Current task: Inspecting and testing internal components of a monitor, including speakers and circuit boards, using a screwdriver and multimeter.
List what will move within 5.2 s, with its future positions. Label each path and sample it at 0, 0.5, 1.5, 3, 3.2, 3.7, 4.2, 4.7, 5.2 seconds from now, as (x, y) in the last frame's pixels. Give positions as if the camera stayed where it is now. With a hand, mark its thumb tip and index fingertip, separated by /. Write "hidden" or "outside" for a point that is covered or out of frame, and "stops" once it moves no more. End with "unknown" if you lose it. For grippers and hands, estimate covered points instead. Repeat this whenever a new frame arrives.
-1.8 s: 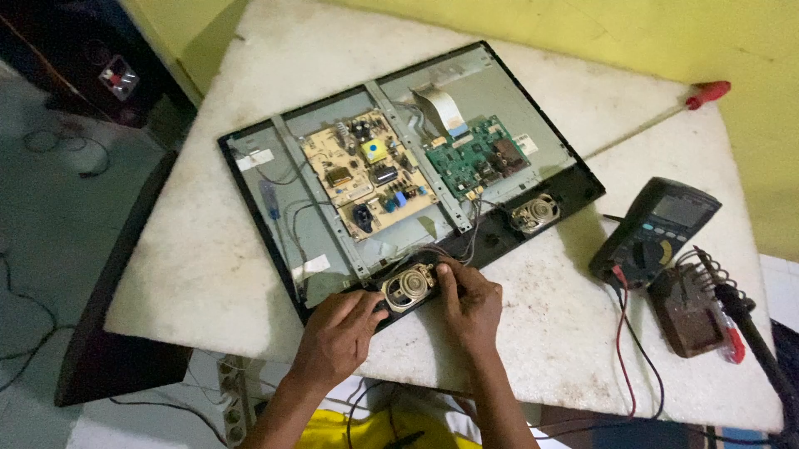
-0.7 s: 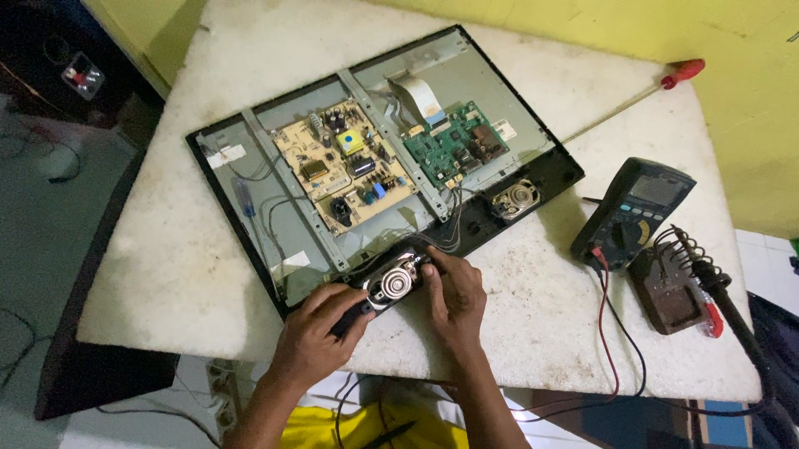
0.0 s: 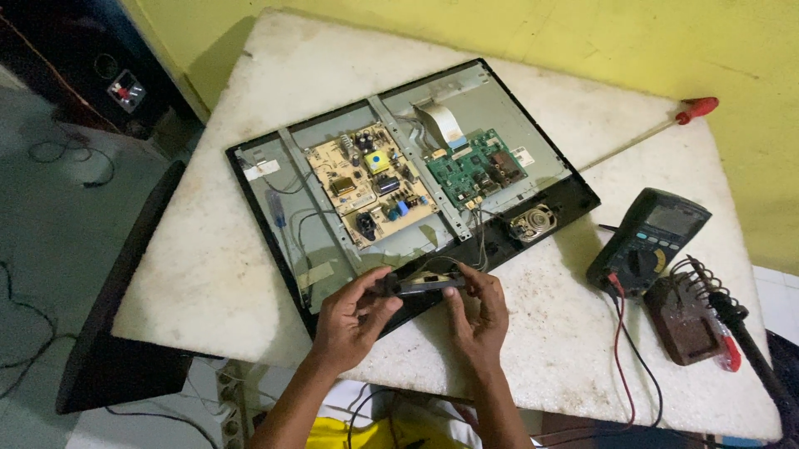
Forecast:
left hand: (395, 303)/(390, 271) (394, 301)/(394, 289) (384, 295)/(380, 274) (385, 301)/(391, 286) (382, 300)/(371, 280) (382, 301)/(364, 284) (388, 307)/(382, 282) (383, 294)/(394, 282) (384, 294)/(393, 281)
right hand: (450, 288)/(459, 266) (454, 290)/(464, 270) (456, 291)/(457, 271) (453, 294)/(455, 287) (441, 298)/(450, 289) (445, 295)/(452, 292) (465, 290)/(461, 282) (424, 310)/(432, 277) (412, 315)/(426, 274)

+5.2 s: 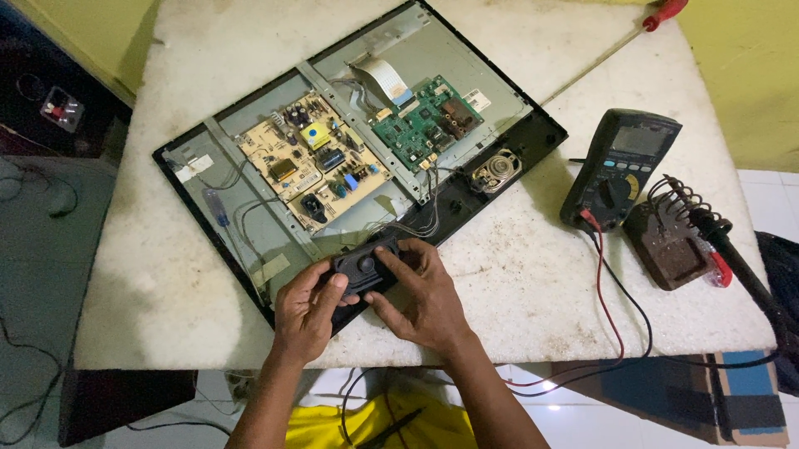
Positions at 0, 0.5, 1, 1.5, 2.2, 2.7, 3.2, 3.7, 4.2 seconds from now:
left hand: (338, 278)/(348, 263) (331, 277)/(343, 265) (331, 277)/(341, 265) (331, 278)/(343, 265) (341, 274)/(340, 268) (336, 277)/(341, 267) (347, 280)/(348, 271) (353, 283)/(352, 274) (355, 282)/(353, 277)
right hand: (370, 296)/(376, 249) (378, 286)/(371, 268) (377, 286)/(366, 273) (377, 290)/(375, 269) (373, 292)/(376, 279) (380, 291)/(393, 248) (388, 278)/(391, 254) (394, 266)/(393, 255) (394, 265)/(394, 256)

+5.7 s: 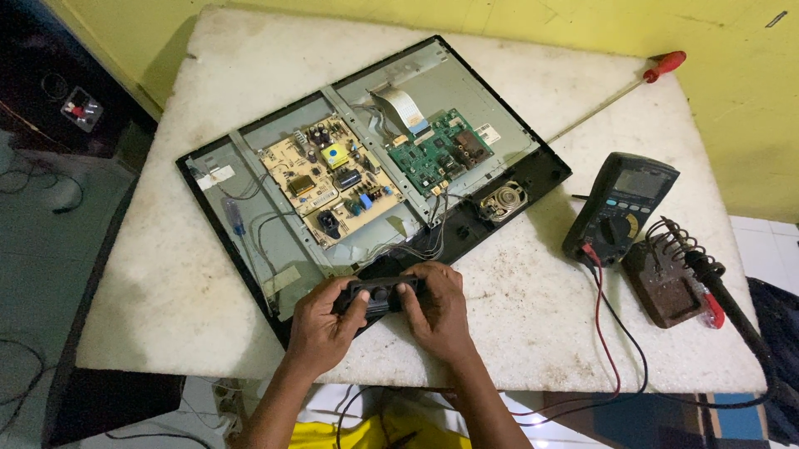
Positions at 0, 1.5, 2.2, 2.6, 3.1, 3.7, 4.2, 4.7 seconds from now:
small oval speaker: (381, 294) (366, 273) (376, 283) (381, 285) stops
left hand: (363, 297)/(364, 289) (349, 294)/(347, 272) (358, 312)/(362, 289) (365, 319)/(368, 286) (361, 316)/(368, 282) (336, 318)/(340, 289) (343, 309)/(346, 297) (351, 318)/(345, 305)
right hand: (404, 285)/(404, 278) (425, 276)/(421, 265) (416, 284)/(414, 261) (416, 283)/(417, 261) (412, 282)/(415, 259) (411, 277)/(412, 259) (418, 279)/(422, 256) (412, 277)/(415, 261)

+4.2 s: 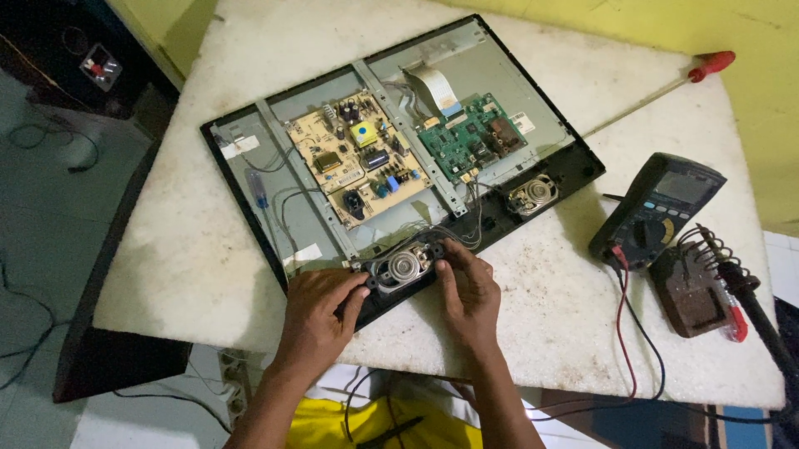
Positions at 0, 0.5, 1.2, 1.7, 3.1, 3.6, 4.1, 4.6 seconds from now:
left hand: (365, 291)/(368, 279) (373, 300)/(366, 287) (370, 292)/(366, 296) (367, 288)/(366, 297) (370, 300)/(369, 288) stops
right hand: (441, 266)/(447, 244) (435, 264)/(439, 248) (445, 263)/(436, 245) (446, 268)/(439, 246) (436, 259)/(433, 248) stops

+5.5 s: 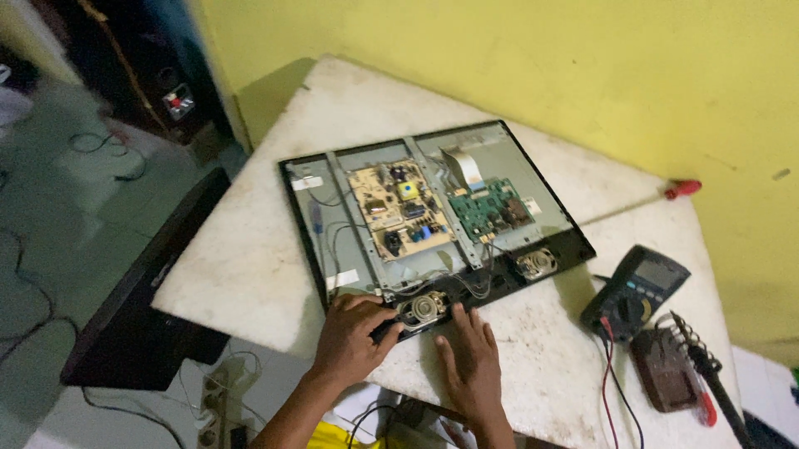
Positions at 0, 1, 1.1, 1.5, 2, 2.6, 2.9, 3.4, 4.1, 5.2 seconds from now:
small oval speaker: (424, 308) (536, 284) stops
opened monitor with exposed circuit boards: (431, 226) (431, 226) (431, 226) (431, 226) (435, 225) (421, 222) (429, 210) (452, 229) (450, 224) (451, 220)
left hand: (400, 326)/(397, 315) (325, 306)/(313, 275) (324, 307)/(312, 274) (309, 251)/(295, 225) (323, 166)/(306, 164) (318, 166)/(306, 153) (312, 178)/(296, 172) (343, 302)/(317, 290) (346, 299)/(317, 283) (334, 281)/(324, 290)
right hand: (441, 341)/(454, 307) (442, 416)/(452, 384) (435, 410)/(449, 381) (451, 391)/(468, 363) (466, 325)/(490, 303) (450, 301)/(483, 298) (483, 286)/(510, 288) (540, 268)/(546, 247) (545, 322)/(545, 308) (521, 324)/(543, 301)

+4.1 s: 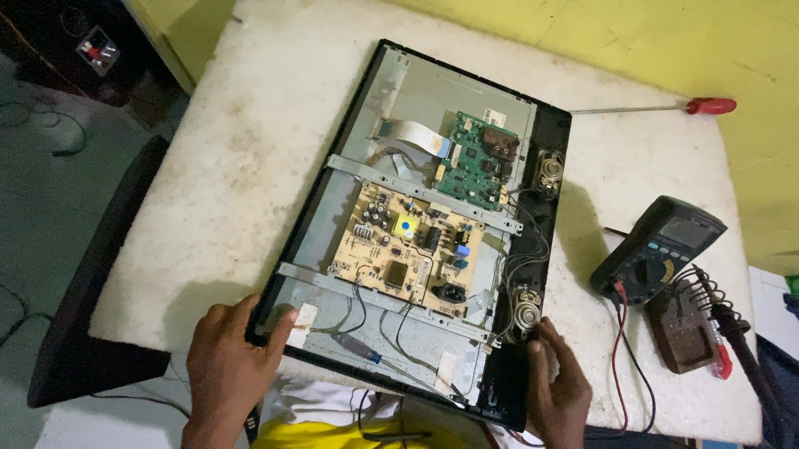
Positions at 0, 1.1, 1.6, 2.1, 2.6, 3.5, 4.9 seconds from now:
left hand: (291, 317)/(257, 297) (276, 296)/(267, 304) (273, 270)/(274, 261) (372, 253)/(371, 215) (369, 247)/(367, 218) (374, 252)/(377, 212) (384, 255)/(376, 203)
right hand: (536, 348)/(539, 328) (505, 353)/(537, 322) (513, 356)/(534, 329) (517, 358)/(535, 333) (516, 352)/(532, 333) (475, 260)/(478, 253) (479, 260)/(478, 253)

